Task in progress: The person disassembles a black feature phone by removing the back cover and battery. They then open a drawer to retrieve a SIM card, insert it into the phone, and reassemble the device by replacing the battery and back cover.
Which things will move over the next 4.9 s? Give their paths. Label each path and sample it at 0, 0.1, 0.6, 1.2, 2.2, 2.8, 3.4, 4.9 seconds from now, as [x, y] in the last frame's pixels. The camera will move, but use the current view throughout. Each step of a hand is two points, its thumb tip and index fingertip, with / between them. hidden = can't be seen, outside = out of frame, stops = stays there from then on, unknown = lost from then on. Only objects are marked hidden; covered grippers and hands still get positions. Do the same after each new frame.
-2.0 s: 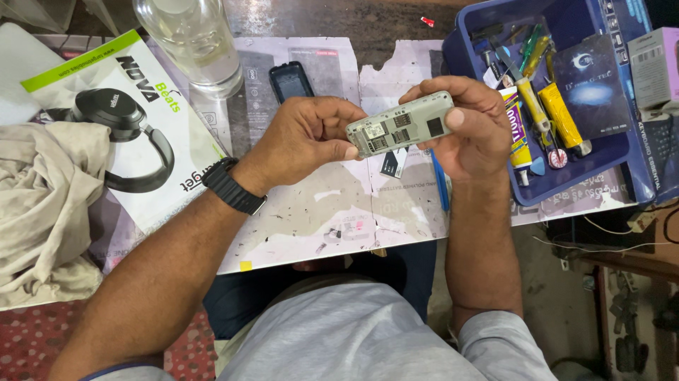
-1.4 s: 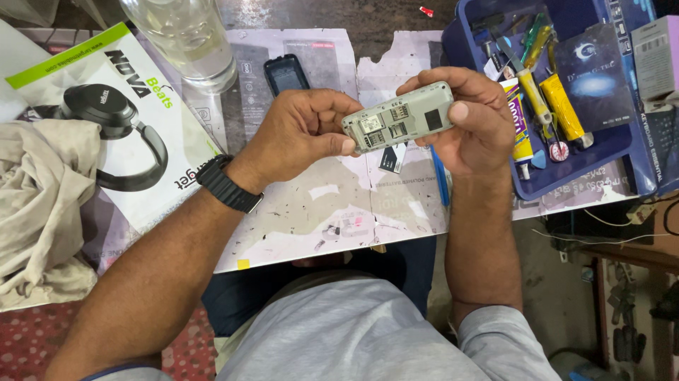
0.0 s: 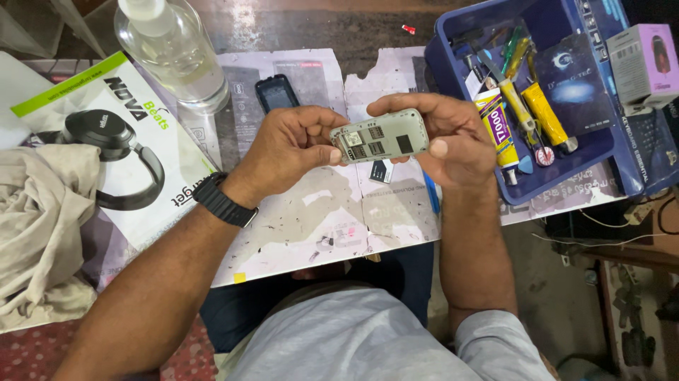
grey feature phone body: [380, 138] [380, 137] [378, 135] [380, 133] [358, 147] [356, 149] [344, 140] [327, 109]
left hand: [340, 154]/[350, 130] [340, 155]/[350, 129] [340, 154]/[350, 129] [343, 159]/[350, 135] [308, 117]/[353, 132] [310, 118]/[353, 133] [342, 145]/[344, 135] [317, 110]/[321, 108]
right hand: [439, 147]/[396, 102] [439, 146]/[398, 102] [438, 143]/[395, 101] [429, 131]/[398, 96] [403, 131]/[378, 106] [401, 131]/[375, 105] [398, 123]/[371, 112] [378, 97]/[350, 71]

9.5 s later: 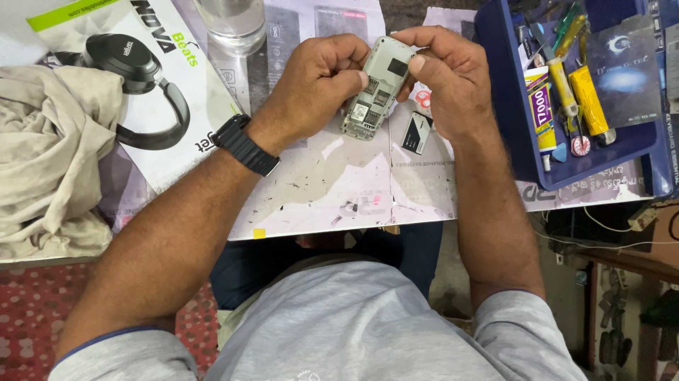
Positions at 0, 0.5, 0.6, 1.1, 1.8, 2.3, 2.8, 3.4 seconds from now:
grey feature phone body: [377, 88] [376, 88] [376, 89] [373, 104] [392, 133] stops
blue toothbrush: hidden hidden hidden hidden [475, 137] [459, 120] [455, 107] outside
left hand: [360, 77]/[368, 80] [360, 78]/[367, 80] [360, 78]/[367, 80] [333, 51]/[322, 14] outside outside outside outside
right hand: [414, 65]/[395, 41] [414, 64]/[395, 41] [414, 64]/[395, 42] [390, 77]/[387, 56] [517, 118]/[528, 101] [450, 149]/[464, 129] [454, 139]/[463, 113] [322, 64]/[322, 18]

